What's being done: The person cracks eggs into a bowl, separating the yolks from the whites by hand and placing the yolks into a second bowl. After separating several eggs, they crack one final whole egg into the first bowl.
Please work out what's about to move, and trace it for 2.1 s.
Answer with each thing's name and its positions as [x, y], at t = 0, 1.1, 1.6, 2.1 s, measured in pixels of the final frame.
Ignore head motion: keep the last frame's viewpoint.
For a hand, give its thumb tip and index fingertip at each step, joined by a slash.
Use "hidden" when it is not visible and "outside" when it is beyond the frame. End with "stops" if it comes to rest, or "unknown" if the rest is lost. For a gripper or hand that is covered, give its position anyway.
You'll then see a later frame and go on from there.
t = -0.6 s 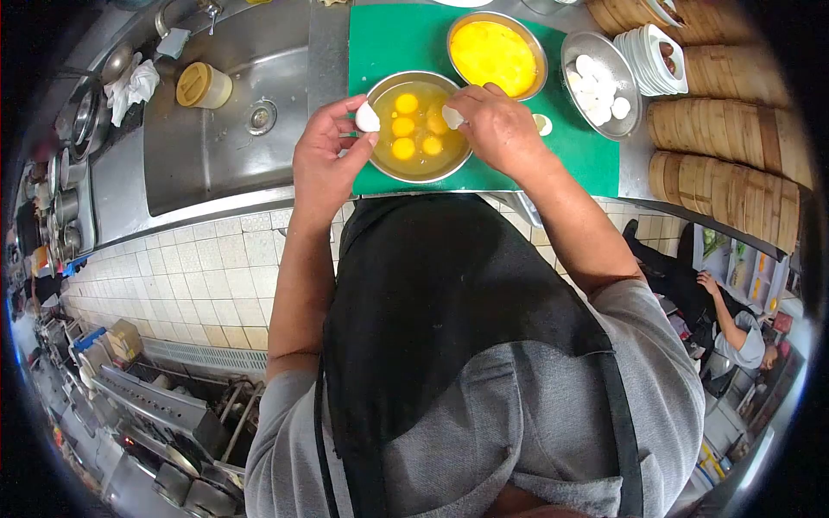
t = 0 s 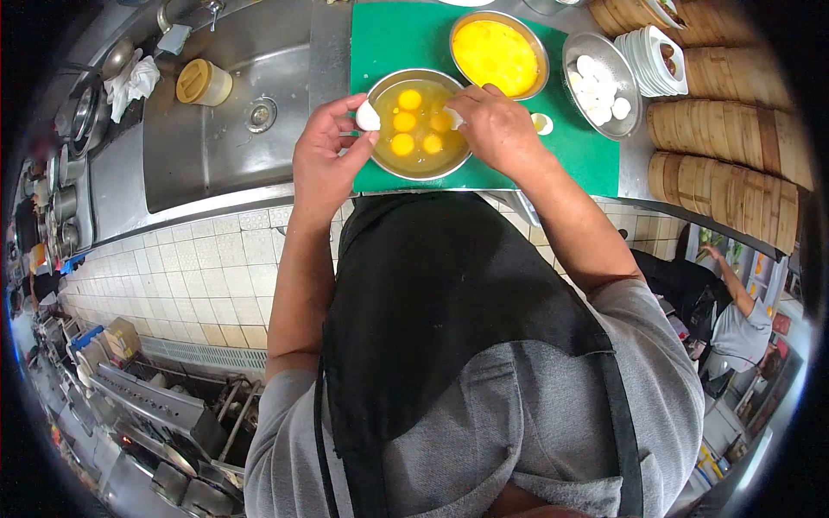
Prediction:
white eggshell half: [453, 118] [447, 117] [457, 108] [516, 50]
yellow egg yolk: [440, 122] [440, 115] [453, 105] [512, 47]
right hand: [470, 126]/[454, 104] [456, 128]/[454, 102] [462, 125]/[462, 98] [520, 66]/[525, 39]

